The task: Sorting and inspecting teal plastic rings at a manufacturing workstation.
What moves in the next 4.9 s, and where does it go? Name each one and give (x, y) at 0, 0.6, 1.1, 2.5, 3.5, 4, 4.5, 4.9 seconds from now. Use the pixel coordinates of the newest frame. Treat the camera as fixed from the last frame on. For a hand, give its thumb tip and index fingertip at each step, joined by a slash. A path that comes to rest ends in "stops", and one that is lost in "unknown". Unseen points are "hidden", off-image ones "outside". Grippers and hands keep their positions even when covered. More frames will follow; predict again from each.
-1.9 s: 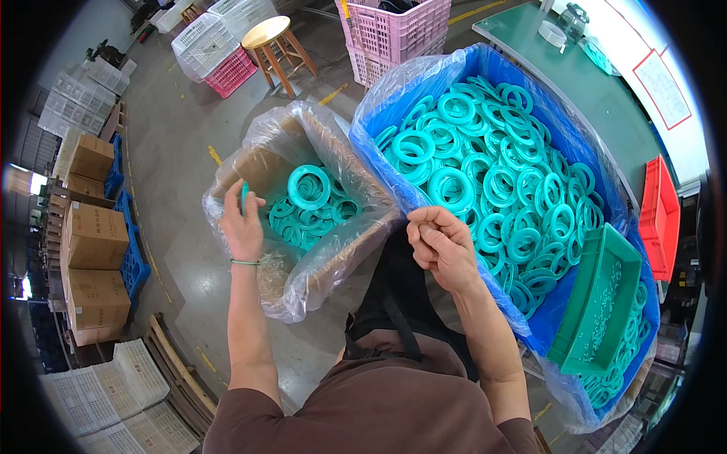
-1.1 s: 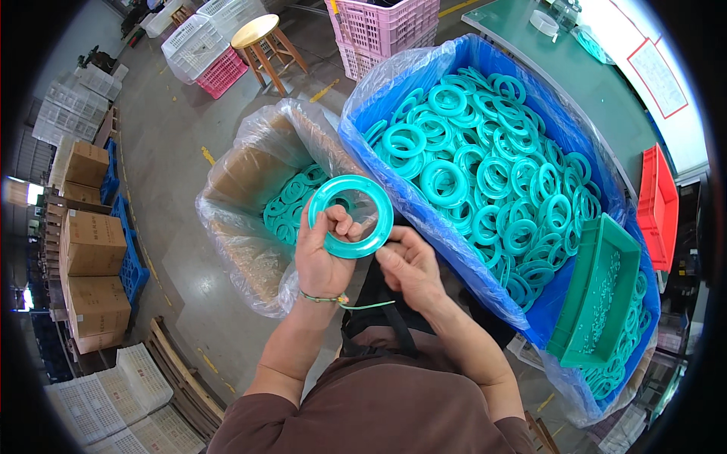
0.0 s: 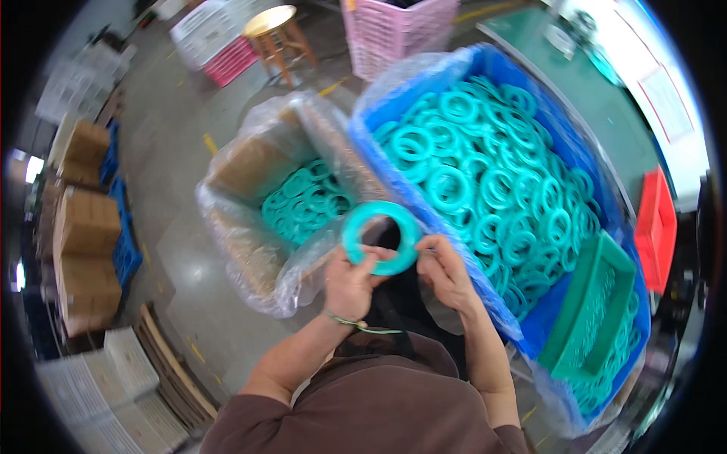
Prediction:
bunch of teal plastic rings: (450, 188) (450, 188) (450, 188) (449, 222) (463, 208) (437, 215) (262, 189) (316, 203)
left hand: (374, 254)/(374, 249) (297, 197)/(288, 188) (376, 194)/(377, 188) (433, 187)/(434, 180) (453, 202)/(443, 186) (432, 214)/(416, 192) (255, 194)/(243, 193) (285, 197)/(293, 191)
right hand: (426, 257)/(420, 249) (606, 337)/(614, 325) (456, 223)/(455, 216) (468, 217)/(476, 205) (515, 231)/(503, 220) (472, 237)/(489, 234) (410, 219)/(405, 209) (391, 231)/(382, 229)

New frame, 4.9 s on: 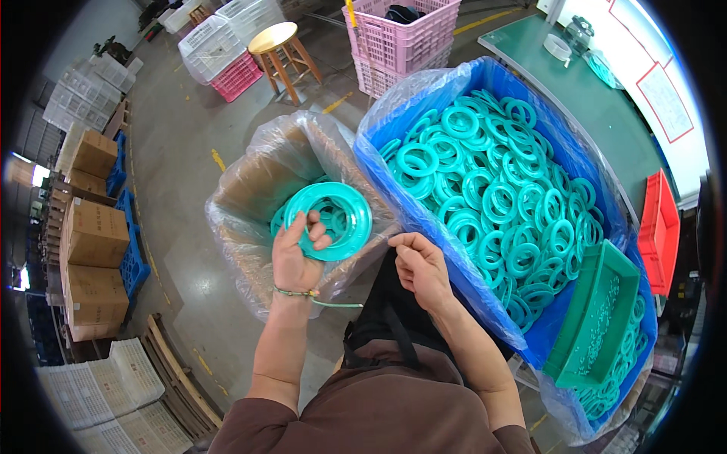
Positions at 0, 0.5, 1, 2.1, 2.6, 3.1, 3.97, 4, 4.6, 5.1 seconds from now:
bunch of teal plastic rings: (327, 220) (381, 229) (401, 272) (396, 258) (405, 273) (400, 272) (388, 311) (388, 310) (347, 284) hidden
left hand: (298, 215)/(305, 209) (354, 227)/(363, 221) (395, 276)/(408, 255) (384, 267)/(390, 235) (386, 273)/(400, 238) (383, 269)/(399, 229) (377, 297)/(396, 281) (377, 297)/(396, 282) (333, 275)/(348, 254) (409, 180)/(408, 158)
right hand: (399, 248)/(390, 246) (414, 259)/(411, 256) (436, 269)/(423, 269) (428, 271)/(437, 263) (433, 269)/(423, 282) (431, 278)/(435, 265) (413, 290)/(414, 293) (408, 293)/(412, 293) (446, 267)/(438, 257) (470, 267)/(458, 265)

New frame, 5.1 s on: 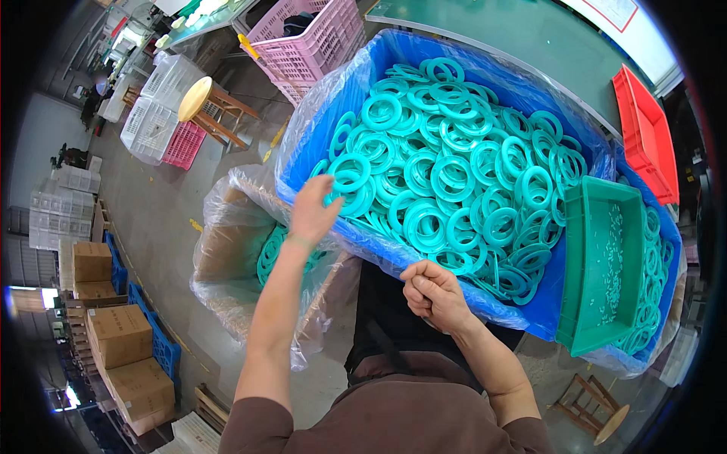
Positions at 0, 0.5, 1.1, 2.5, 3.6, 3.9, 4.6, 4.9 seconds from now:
pair of teal plastic rings: (349, 173) (349, 180) (352, 187) (389, 313) (398, 324) (375, 313) (379, 322) (363, 328)
left hand: (340, 201)/(331, 180) (364, 204)/(346, 171) (325, 184)/(331, 178) (381, 312)/(381, 269) (396, 321)/(388, 275) (356, 304)/(357, 266) (358, 311)/(359, 276) (347, 320)/(350, 288)
right hand: (418, 275)/(404, 278) (440, 278)/(428, 278) (446, 277)/(432, 275) (419, 321)/(438, 324) (414, 324)/(417, 311) (482, 278)/(471, 275) (405, 309)/(417, 299) (393, 317)/(398, 307)

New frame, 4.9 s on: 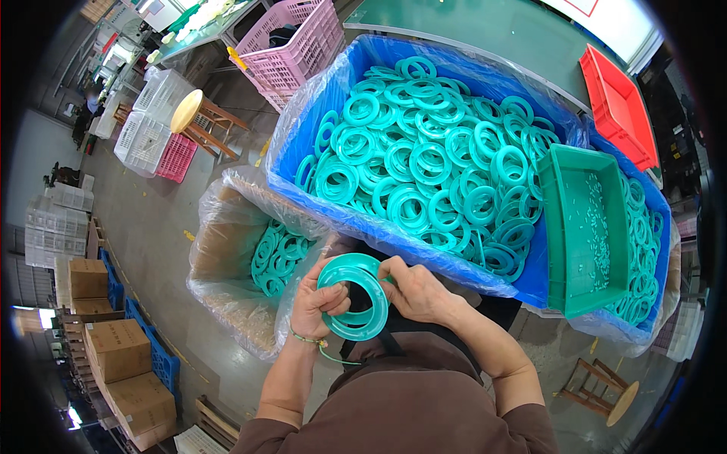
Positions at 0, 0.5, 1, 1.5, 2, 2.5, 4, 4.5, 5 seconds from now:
pair of teal plastic rings: (337, 184) (337, 184) (335, 183) (353, 167) (390, 257) (371, 267) (260, 279) (374, 249) (366, 256)
left hand: (337, 289)/(339, 258) (245, 234)/(227, 221) (326, 177)/(326, 168) (340, 160)/(341, 148) (373, 242)/(365, 228) (378, 243)/(368, 239) (239, 256)/(237, 240) (342, 247)/(352, 240) (337, 238)/(355, 248)
right hand: (381, 285)/(385, 274) (411, 250)/(399, 247) (434, 244)/(423, 246) (428, 225)/(421, 223) (417, 233)/(403, 248) (408, 254)/(412, 244) (393, 241)/(386, 244) (398, 245)/(389, 259) (396, 245)/(388, 256)

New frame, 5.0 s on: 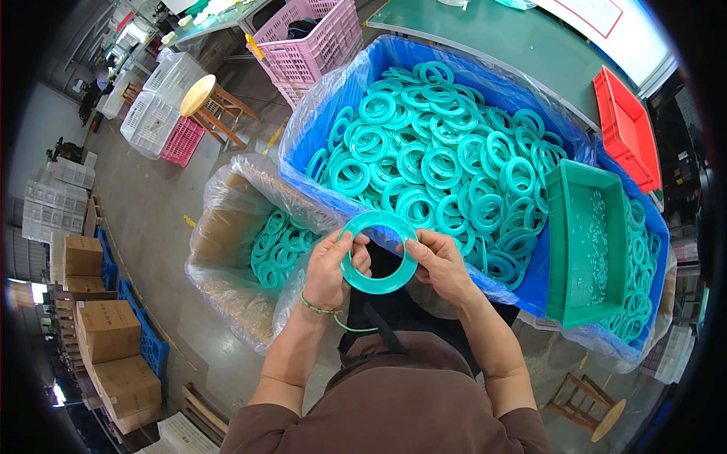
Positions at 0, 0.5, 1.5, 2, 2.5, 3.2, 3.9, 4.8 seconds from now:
pair of teal plastic rings: (379, 252) (382, 287) hidden hidden hidden hidden hidden hidden
teal plastic ring: (349, 177) (349, 177) (349, 177) (344, 178) (377, 207) (370, 264) hidden hidden
teal plastic ring: hidden hidden hidden hidden (364, 137) (364, 137) (364, 137) (377, 146)
left hand: (349, 232)/(367, 244) (370, 255)/(377, 273) (330, 175)/(324, 164) (338, 180)/(335, 179) (353, 187)/(367, 186) (354, 239)/(365, 235) (303, 177)/(299, 166) (360, 147)/(359, 149)
right hand: (408, 243)/(398, 254) (390, 266)/(389, 268) (430, 231)/(421, 229) (445, 232)/(436, 231) (433, 219)/(420, 221) (389, 269)/(402, 262) (431, 228)/(421, 226) (446, 223)/(437, 222)

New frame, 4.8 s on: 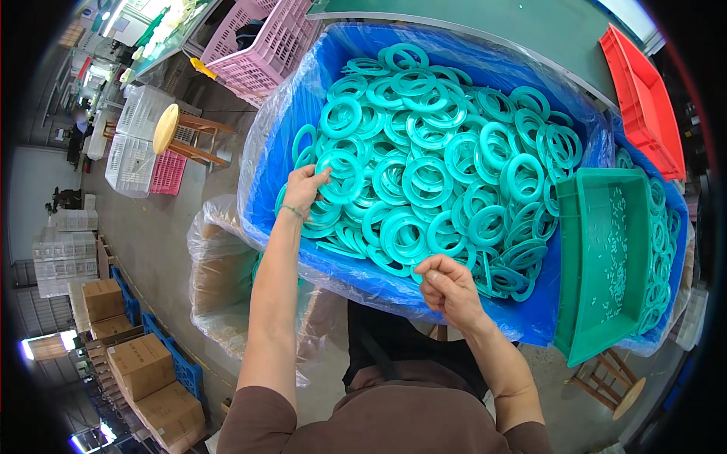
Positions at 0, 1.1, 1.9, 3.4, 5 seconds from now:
teal plastic ring: (340, 177) (359, 363) (263, 315) hidden hidden
pair of teal plastic rings: hidden (310, 213) (310, 213) (307, 209) (372, 323)
left hand: (327, 171)/(328, 172) (343, 307)/(362, 311) (243, 302)/(242, 294) (286, 199)/(288, 202) (360, 305)/(362, 292)
right hand: (430, 273)/(419, 273) (391, 311)/(391, 315) (380, 305)/(367, 300) (414, 290)/(404, 290) (398, 321)/(408, 306)

